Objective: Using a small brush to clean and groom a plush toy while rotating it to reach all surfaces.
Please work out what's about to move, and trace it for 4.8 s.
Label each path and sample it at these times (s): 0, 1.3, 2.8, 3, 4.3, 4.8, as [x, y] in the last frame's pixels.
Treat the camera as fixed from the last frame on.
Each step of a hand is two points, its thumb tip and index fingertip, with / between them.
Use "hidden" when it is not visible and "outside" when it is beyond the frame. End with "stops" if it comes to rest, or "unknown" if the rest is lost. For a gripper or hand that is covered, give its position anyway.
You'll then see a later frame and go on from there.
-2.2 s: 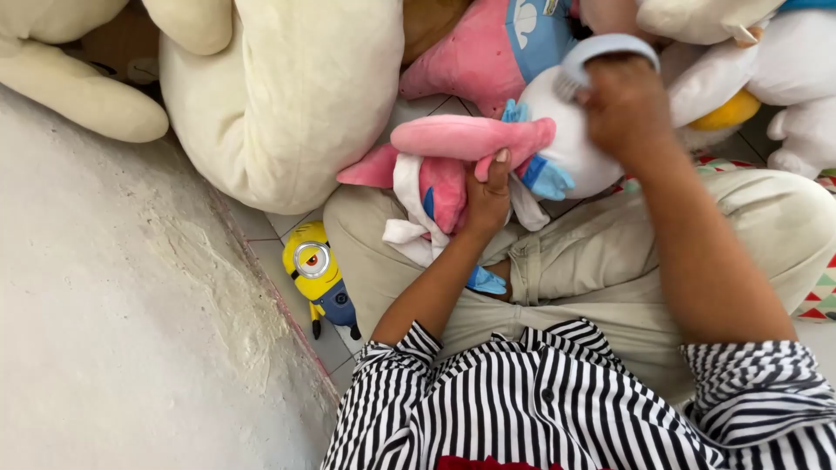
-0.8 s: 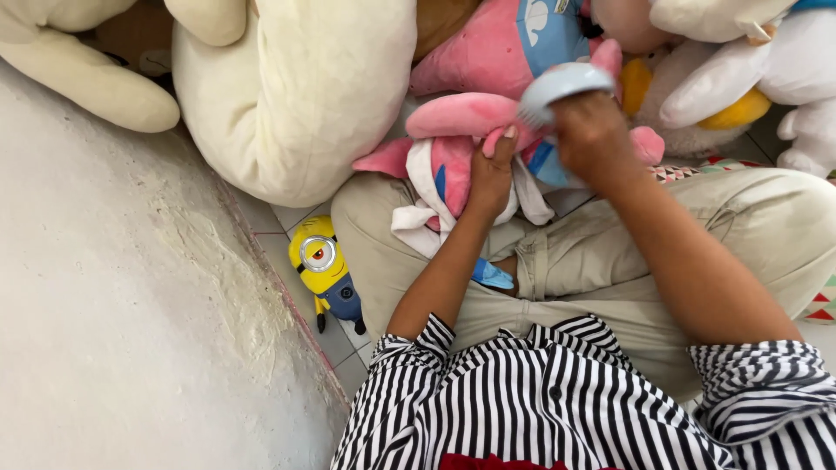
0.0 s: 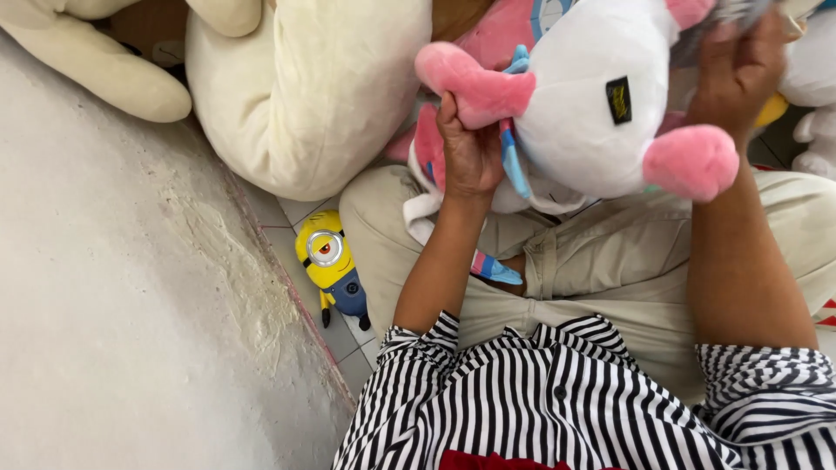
pink and white Sylveon plush toy: [555, 124] [513, 147] [508, 158] [506, 158] [514, 162] [515, 163]
small light blue brush: [734, 16] [496, 162] [512, 127] [517, 121] [504, 111] [522, 93]
left hand: [447, 92]/[496, 69] [420, 143]/[423, 137] [455, 162]/[442, 149] [451, 163]/[437, 152] [469, 179]/[455, 167] [473, 181]/[458, 170]
right hand: [724, 24]/[720, 7] [487, 182]/[484, 180] [499, 163]/[502, 137] [513, 152]/[506, 125] [497, 140]/[482, 119] [522, 121]/[511, 103]

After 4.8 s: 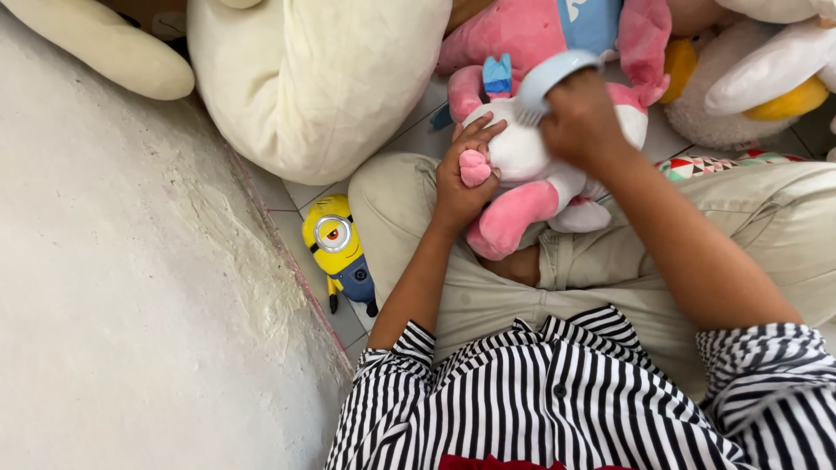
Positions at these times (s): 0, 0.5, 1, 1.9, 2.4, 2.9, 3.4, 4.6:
pink and white Sylveon plush toy: [546, 157] [547, 158] [533, 150] [541, 147] [549, 132] [562, 147] [552, 114] [543, 138]
small light blue brush: [554, 82] [554, 80] [568, 95] [580, 92] [691, 49] [681, 42] [710, 41] [620, 89]
left hand: [499, 175]/[485, 164] [501, 177]/[488, 164] [469, 149]/[457, 133] [467, 146]/[458, 129] [450, 143]/[441, 127] [457, 181]/[450, 161] [462, 107]/[459, 93] [588, 138]/[592, 111]
right hand: [552, 112]/[542, 94] [550, 106]/[544, 90] [563, 124]/[556, 106] [570, 123]/[567, 106] [667, 36]/[688, 53] [659, 62]/[660, 39] [674, 67]/[684, 27] [567, 126]/[602, 112]

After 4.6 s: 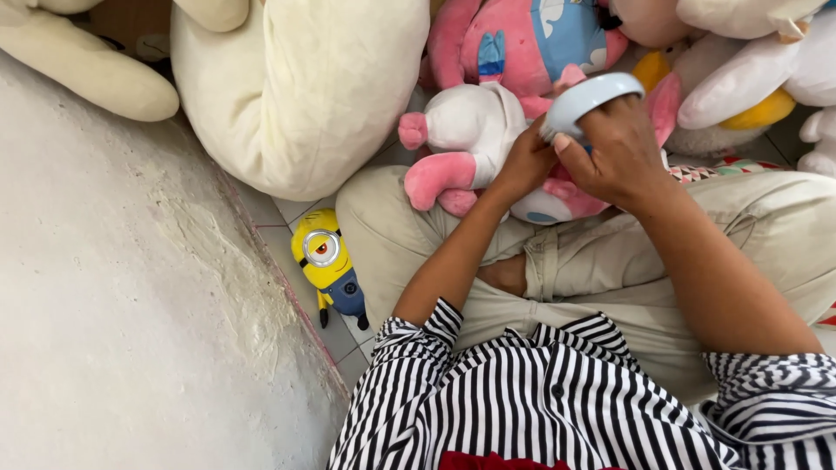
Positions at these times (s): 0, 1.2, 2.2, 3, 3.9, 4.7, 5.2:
pink and white Sylveon plush toy: [522, 146] [534, 152] [531, 153] [533, 150] [522, 152] [519, 115] [527, 115]
small light blue brush: [588, 102] [625, 49] [618, 71] [623, 72] [606, 88] [702, 20] [648, 44]
left hand: [567, 146]/[570, 119] [560, 168]/[564, 119] [557, 148]/[560, 131] [550, 136]/[550, 119] [533, 122]/[527, 97] [406, 79]/[407, 63] [476, 115]/[463, 75]
right hand: [538, 138]/[573, 123] [606, 68]/[612, 36] [583, 95]/[585, 58] [592, 90]/[598, 71] [578, 99]/[596, 106] [720, 10]/[716, 13] [616, 74]/[620, 49]

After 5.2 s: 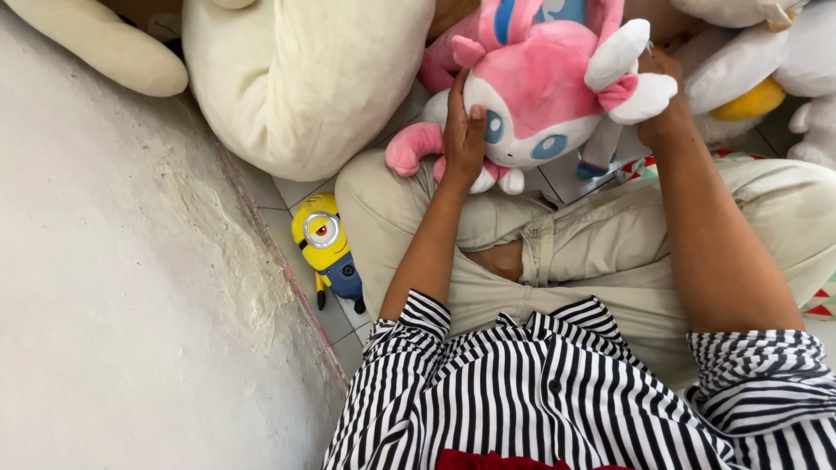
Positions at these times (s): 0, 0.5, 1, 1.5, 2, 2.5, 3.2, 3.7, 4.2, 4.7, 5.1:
pink and white Sylveon plush toy: [529, 111] [534, 106] [531, 104] [526, 104] [531, 114] [535, 119] [545, 124] [543, 126] [533, 111] [541, 93] [518, 103]
small light blue brush: [649, 47] [652, 44] [656, 31] [664, 48] [585, 57] [608, 34] [632, 28] [632, 34] outside [656, 31] [691, 13]
left hand: [479, 108]/[468, 70] [495, 102]/[475, 67] [492, 100]/[472, 66] [489, 89]/[474, 75] [531, 101]/[497, 101] [533, 104]/[499, 99] [546, 117]/[510, 108] [535, 117]/[503, 106] [491, 100]/[481, 92] [576, 95]/[546, 28] [516, 65]/[514, 43]
right hand: [617, 75]/[622, 51] [646, 43]/[626, 57] [647, 38]/[635, 49] [645, 43]/[645, 52] [556, 76]/[558, 39] [585, 63]/[586, 29] [618, 60]/[616, 16] [622, 56]/[628, 43] [732, 13]/outside [623, 67]/[645, 13] [660, 48]/outside

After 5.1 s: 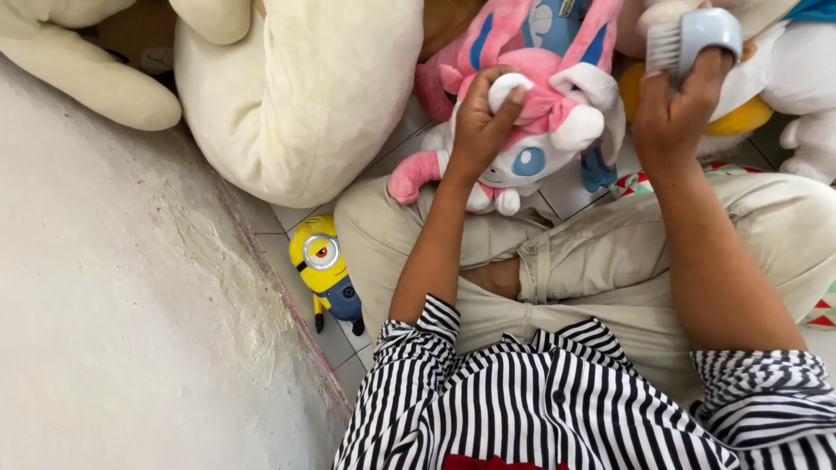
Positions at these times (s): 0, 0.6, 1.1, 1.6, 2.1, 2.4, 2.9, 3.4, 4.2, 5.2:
pink and white Sylveon plush toy: [522, 131] [514, 142] [513, 146] [520, 146] [556, 124] [518, 145] [502, 177] [493, 172] stops
small light blue brush: [692, 42] [641, 73] [592, 87] [598, 88] [604, 89] [608, 90] [565, 107] [493, 146] [578, 87] [539, 113]
left hand: [519, 95]/[516, 72] [503, 136]/[502, 119] [489, 154]/[489, 143] [470, 150]/[452, 120] [534, 148]/[495, 87] [456, 125]/[448, 101] [500, 174]/[480, 147] [477, 172]/[467, 135] [443, 175]/[441, 146] [433, 177]/[434, 150]
right hand: [663, 75]/[699, 15] [620, 109]/[617, 54] [588, 110]/[585, 98] [577, 120]/[571, 96] [606, 108]/[604, 89] [566, 116]/[583, 88] [535, 137]/[545, 123] [493, 172]/[469, 146] [570, 110]/[560, 90] [533, 142]/[524, 120]

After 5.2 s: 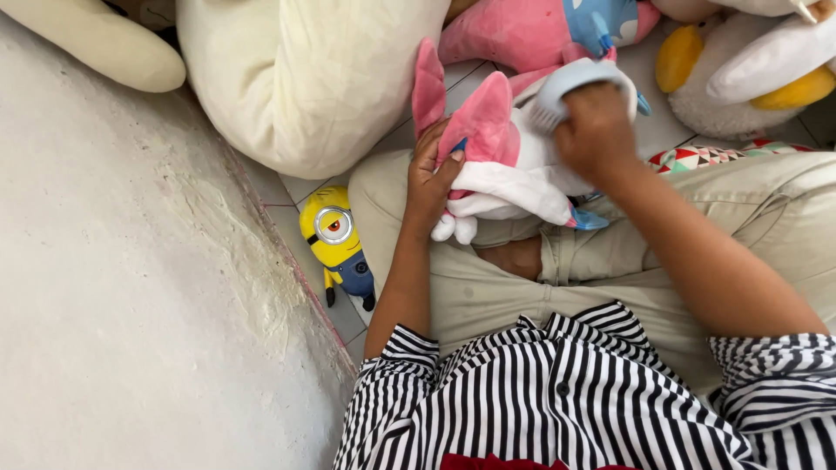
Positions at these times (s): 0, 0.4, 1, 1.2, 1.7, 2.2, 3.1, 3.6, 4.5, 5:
pink and white Sylveon plush toy: [522, 154] [529, 155] [533, 165] [539, 168] [534, 166] [533, 168] [528, 169] [530, 170] [538, 167] [537, 163]
small light blue brush: [577, 91] [611, 65] [606, 69] [611, 69] [589, 101] [622, 79] [558, 104] [559, 106] [623, 60] [620, 63]
left hand: [461, 158]/[462, 129] [485, 169]/[473, 143] [567, 221]/[562, 174] [548, 145]/[526, 145] [523, 156]/[513, 133] [511, 160]/[516, 125] [485, 156]/[485, 110] [487, 154]/[488, 116] [512, 162]/[511, 135] [564, 211]/[552, 177]
right hand: [568, 123]/[561, 99] [596, 92]/[593, 71] [592, 95]/[591, 72] [595, 102]/[598, 70] [568, 166]/[588, 121] [600, 124]/[614, 82] [533, 135]/[538, 129] [537, 136]/[545, 132] [596, 86]/[603, 71] [590, 88]/[596, 72]

